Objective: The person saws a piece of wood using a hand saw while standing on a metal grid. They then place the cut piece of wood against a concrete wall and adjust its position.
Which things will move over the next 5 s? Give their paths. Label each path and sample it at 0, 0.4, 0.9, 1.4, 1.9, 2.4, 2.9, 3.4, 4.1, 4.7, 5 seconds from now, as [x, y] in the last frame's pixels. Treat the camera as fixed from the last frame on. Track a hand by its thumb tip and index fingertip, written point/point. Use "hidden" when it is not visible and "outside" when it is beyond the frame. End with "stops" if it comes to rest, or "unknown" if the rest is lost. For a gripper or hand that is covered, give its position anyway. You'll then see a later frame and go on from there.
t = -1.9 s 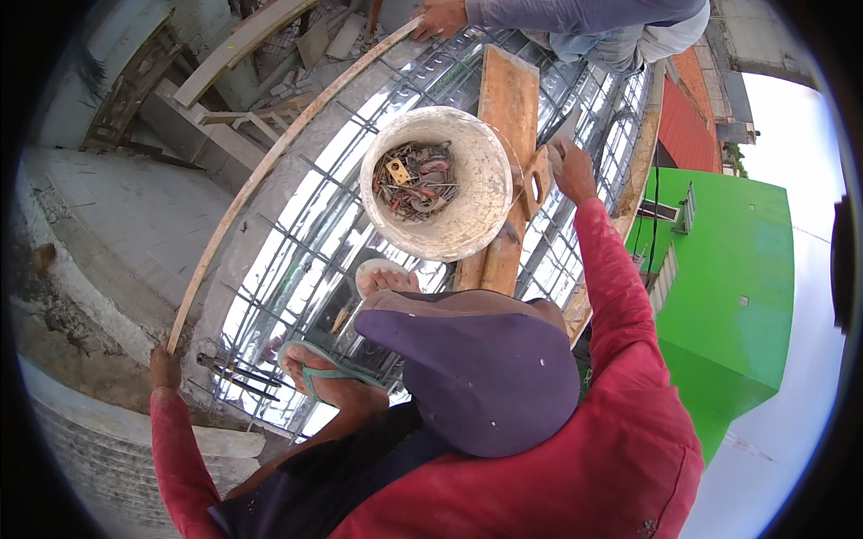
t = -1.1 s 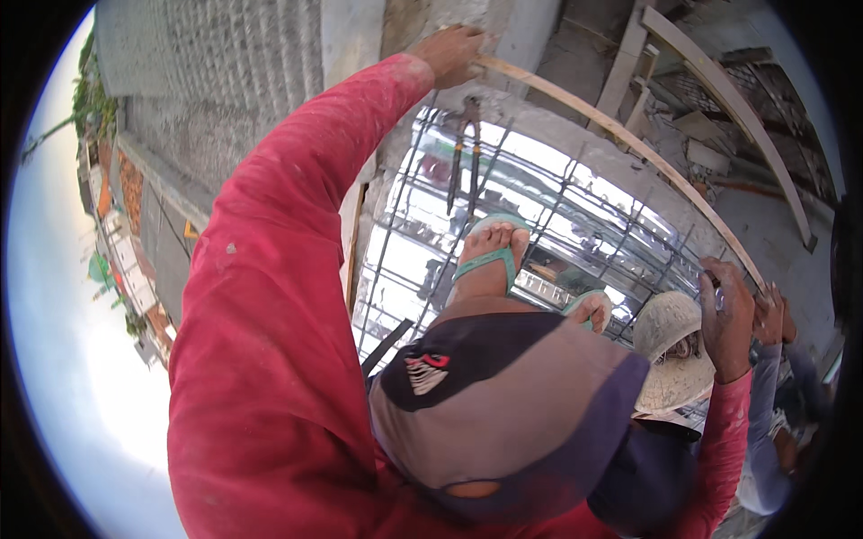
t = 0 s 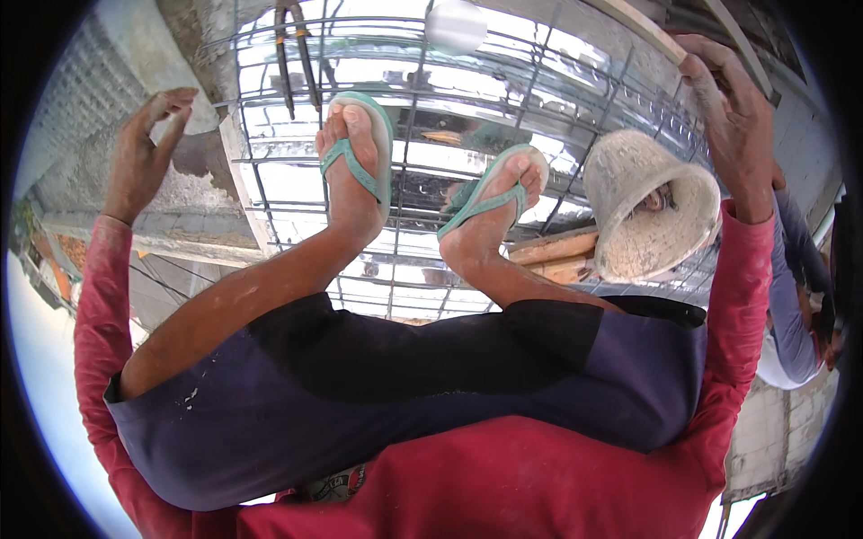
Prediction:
long wooden plank: [645, 27] [645, 27] [645, 27] [645, 27] [645, 27] [645, 27] [645, 27] [645, 27] outside outside [630, 0]
claw hammer with wooden handle: hidden [562, 267] [538, 272] [540, 266] [553, 285] [694, 356] [833, 294] hidden hidden outside outside
small metal nail: hidden hidden hidden hidden [674, 228] outside outside outside outside outside hidden
left hand: [185, 115]/[192, 94] outside [640, 214]/[646, 212] [625, 172]/[619, 170] [686, 223]/[670, 212] outside unknown
right hand: [691, 67]/[686, 43] [736, 266]/[740, 248] [547, 259]/[553, 265] [550, 255]/[549, 262] [558, 263]/[551, 267] [659, 315]/[651, 311] [761, 238]/[760, 233] [739, 60]/[748, 33] [777, 74]/[778, 57] [654, 12]/outside [650, 25]/[654, 9]

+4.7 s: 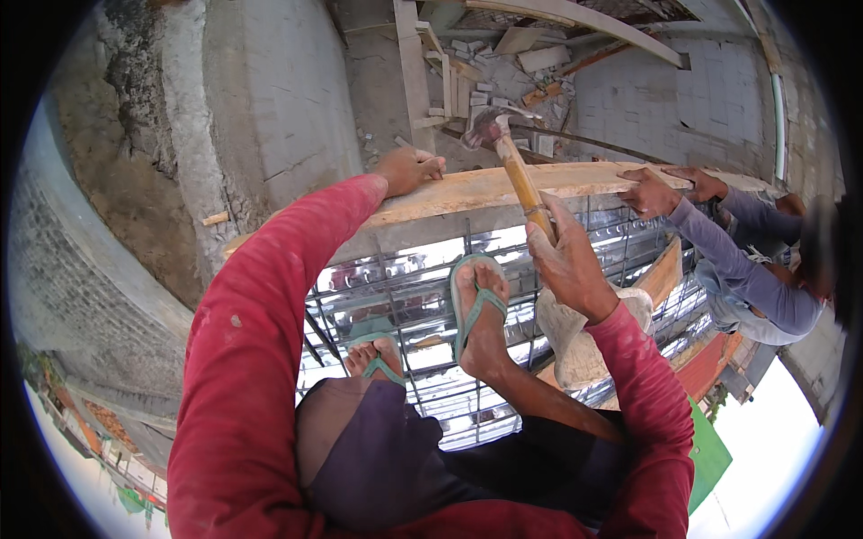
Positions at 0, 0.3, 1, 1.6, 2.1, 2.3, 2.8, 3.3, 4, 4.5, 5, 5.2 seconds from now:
long wooden plank: [506, 186] [518, 183] [514, 183] [512, 185] [478, 188] [462, 186] [363, 206] [320, 219] [418, 191] [473, 187] [494, 188] [494, 189]
claw hammer with wooden handle: [523, 186] [533, 178] [520, 149] [521, 130] [545, 153] [557, 171] hidden hidden [542, 234] [545, 163] [534, 115] [531, 128]
left hand: [445, 161]/[437, 175] [495, 156]/[481, 168] [484, 163]/[475, 171] [484, 168]/[478, 172] [427, 181]/[416, 188] [398, 183]/[389, 192] [398, 192]/[396, 202] [398, 195]/[397, 205] [390, 184]/[390, 197] [393, 189]/[392, 197] [390, 190]/[386, 190] [393, 190]/[387, 190]
right hand: [529, 228]/[525, 200] [534, 221]/[536, 189] [538, 190]/[533, 149] [538, 164]/[533, 128] [554, 179]/[556, 142] [556, 184]/[555, 149] [506, 203]/[498, 157] [461, 267]/[452, 231] [530, 239]/[530, 195] [554, 186]/[551, 148] [546, 150]/[541, 115] [549, 146]/[540, 115]

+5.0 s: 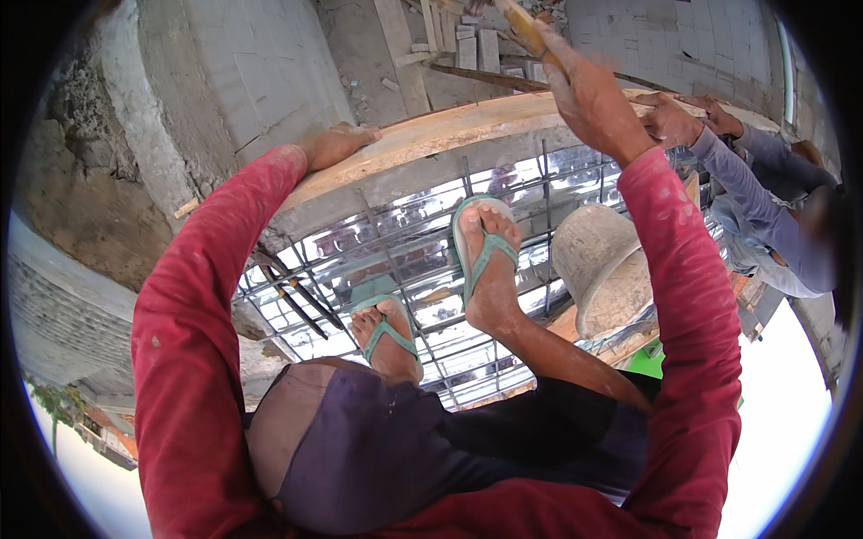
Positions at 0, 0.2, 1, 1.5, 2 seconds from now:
right hand: [550, 73]/[539, 35] [552, 69]/[537, 35] [566, 57]/[553, 30] [579, 22]/outside outside

